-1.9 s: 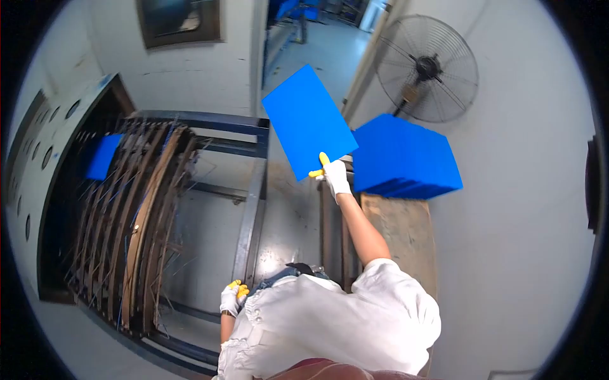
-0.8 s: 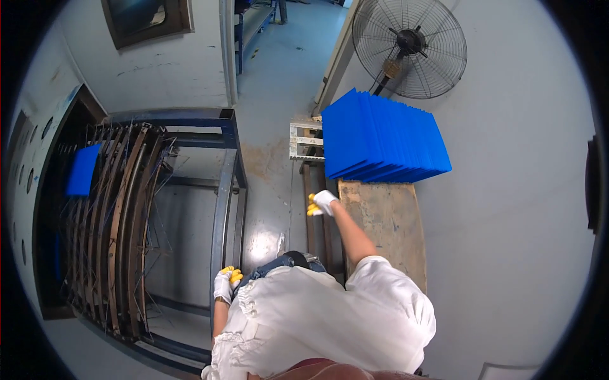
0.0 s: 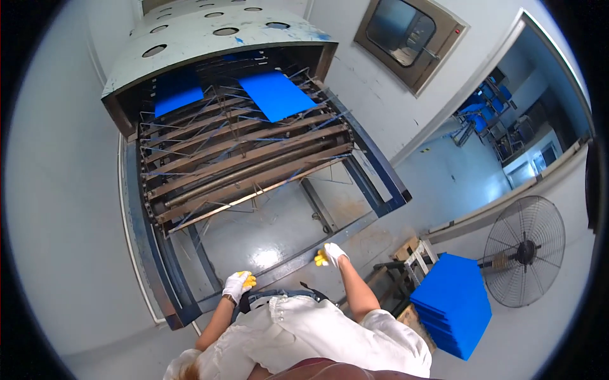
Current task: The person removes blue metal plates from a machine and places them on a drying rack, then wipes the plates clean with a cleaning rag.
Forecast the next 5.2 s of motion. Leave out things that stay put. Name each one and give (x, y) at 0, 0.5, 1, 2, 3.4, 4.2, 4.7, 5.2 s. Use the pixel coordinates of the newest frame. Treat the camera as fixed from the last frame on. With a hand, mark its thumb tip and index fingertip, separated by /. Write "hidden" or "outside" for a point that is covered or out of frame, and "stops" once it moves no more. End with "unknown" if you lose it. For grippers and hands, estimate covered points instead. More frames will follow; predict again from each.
blue metal plate: (276, 94) (276, 94) (279, 120) (455, 280) (442, 267) (442, 267) (442, 267) hidden
blue metal plate: (178, 93) (178, 93) (178, 93) (178, 93) (178, 93) (192, 126) (416, 216) (449, 275)
left hand: (247, 274)/(250, 274) (238, 268)/(240, 268) (231, 268)/(234, 268) (287, 277)/(291, 274) (235, 275)/(240, 278) (222, 265)/(228, 265) (258, 269)/(263, 267) (283, 272)/(288, 271)
right hand: (324, 247)/(317, 252) (313, 130)/(308, 132) (305, 139)/(302, 143) (432, 290)/(431, 290) (283, 252)/(281, 259) (202, 144)/(201, 158) (399, 239)/(396, 241) (426, 285)/(425, 288)

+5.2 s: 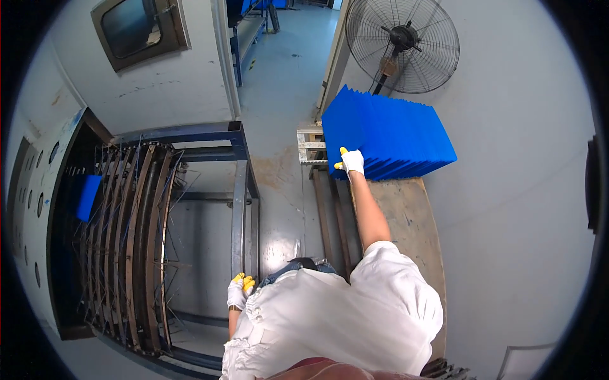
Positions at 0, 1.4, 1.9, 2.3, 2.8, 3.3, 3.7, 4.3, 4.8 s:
blue metal plate: (343, 131) (330, 140) (330, 140) (330, 140) (330, 140) hidden hidden hidden hidden
blue metal plate: (88, 198) (88, 198) (88, 198) (88, 201) (165, 183) (334, 126) (333, 130) (338, 136) (338, 136)
left hand: (240, 279)/(242, 275) (221, 310)/(222, 307) (208, 310)/(215, 305) (206, 317)/(210, 312) (211, 300)/(217, 298) (234, 280)/(241, 280) (240, 277)/(247, 277) (238, 285)/(243, 283) (224, 315)/(229, 313)
right hand: (339, 156)/(342, 158) (215, 233)/(219, 237) (114, 194)/(115, 200) (99, 196)/(101, 205) (197, 191)/(200, 197) (333, 153)/(334, 156) (335, 159)/(334, 164) (306, 202)/(305, 206) (198, 262)/(203, 268)

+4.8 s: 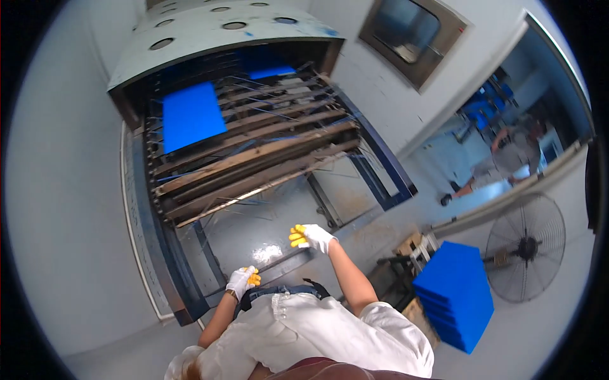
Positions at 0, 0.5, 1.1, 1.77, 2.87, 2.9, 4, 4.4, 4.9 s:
blue metal plate: (192, 116) (198, 121) (361, 159) (445, 265) (439, 265) (439, 265) (439, 265) (439, 265) hidden
blue metal plate: (269, 65) (269, 65) (269, 65) (269, 65) (269, 65) (269, 65) (313, 129) (408, 207) (446, 256)
left hand: (253, 269)/(255, 271) (230, 260)/(232, 256) (246, 257)/(250, 257) (296, 270)/(299, 267) (258, 273)/(260, 270) (255, 272)/(257, 269) (234, 255)/(237, 253) (262, 259)/(264, 257) (290, 261)/(293, 260)
right hand: (298, 226)/(292, 231) (194, 140)/(189, 150) (370, 198)/(363, 202) (432, 276)/(430, 279) (338, 228)/(333, 231) (338, 218)/(333, 221) (330, 155)/(327, 160) (406, 245)/(400, 247) (433, 272)/(431, 272)

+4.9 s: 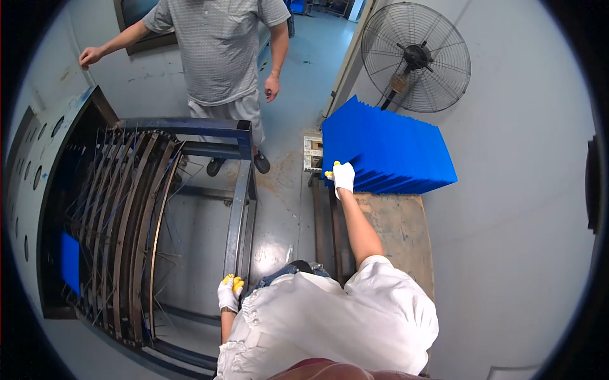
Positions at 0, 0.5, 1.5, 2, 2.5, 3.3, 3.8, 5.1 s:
blue metal plate: (70, 262) (70, 262) (70, 262) (78, 274) (169, 164) (340, 143) (331, 151) (331, 151)
left hand: (230, 278)/(231, 275) (232, 280)/(232, 277) (208, 320)/(211, 316) (204, 324)/(205, 320) (212, 302)/(214, 299) (237, 276)/(240, 273) (240, 276)/(244, 275) (221, 299)/(221, 294)
right hand: (338, 166)/(338, 167) (325, 188)/(324, 192) (129, 290)/(137, 297) (96, 283)/(99, 284) (212, 199)/(212, 206) (334, 174)/(337, 175) (312, 228)/(317, 228) (246, 235)/(243, 235)

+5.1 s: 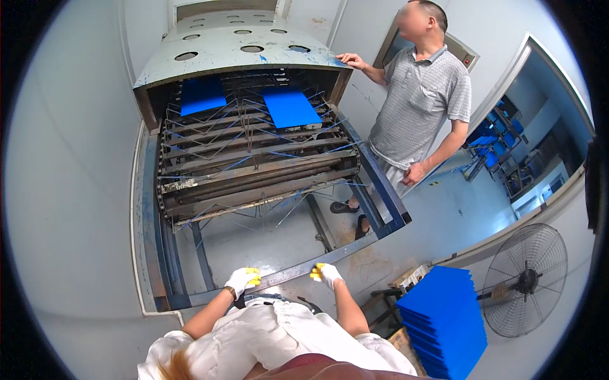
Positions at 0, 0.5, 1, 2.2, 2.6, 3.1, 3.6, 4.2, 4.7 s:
blue metal plate: (290, 107) (290, 107) (290, 107) (425, 264) (434, 287) (426, 288) (426, 288) (426, 288) hidden
blue metal plate: (203, 96) (203, 96) (203, 96) (203, 96) (203, 96) (203, 96) (203, 96) (214, 121) (436, 241)
left hand: (253, 273)/(256, 272) (240, 263)/(242, 261) (240, 265)/(243, 264) (268, 270)/(271, 269) (276, 276)/(279, 275) (271, 274)/(275, 273) (238, 272)/(241, 271) (218, 262)/(221, 260) (248, 258)/(251, 258)
right hand: (319, 269)/(316, 266) (306, 272)/(306, 271) (325, 159)/(320, 160) (407, 283)/(402, 285) (416, 295)/(415, 296) (389, 297)/(379, 297) (255, 227)/(251, 238) (227, 148)/(224, 159) (409, 263)/(403, 264)

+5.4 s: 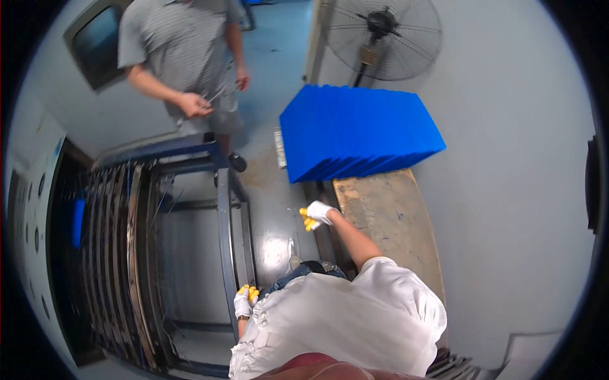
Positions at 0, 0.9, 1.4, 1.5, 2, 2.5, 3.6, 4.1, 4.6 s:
blue metal plate: (78, 221) (78, 221) (78, 221) (78, 221) (78, 221) (78, 221) (78, 221) (78, 221) (100, 208)
slotted metal drying rack: hidden outside outside outside (508, 326) (385, 213) (335, 154) (281, 157) (281, 157)
left hand: (246, 289)/(247, 286) (297, 244)/(299, 242) (265, 261)/(268, 259) (263, 264)/(266, 262) (258, 268)/(261, 266) (238, 274)/(240, 271) (247, 265)/(249, 263) (210, 290)/(210, 287) (211, 305)/(211, 302)
right hand: (302, 209)/(306, 218) outside outside outside (506, 343)/(506, 344) (411, 215)/(407, 215) (345, 165)/(341, 171) (149, 201)/(150, 212) (110, 205)/(114, 209)

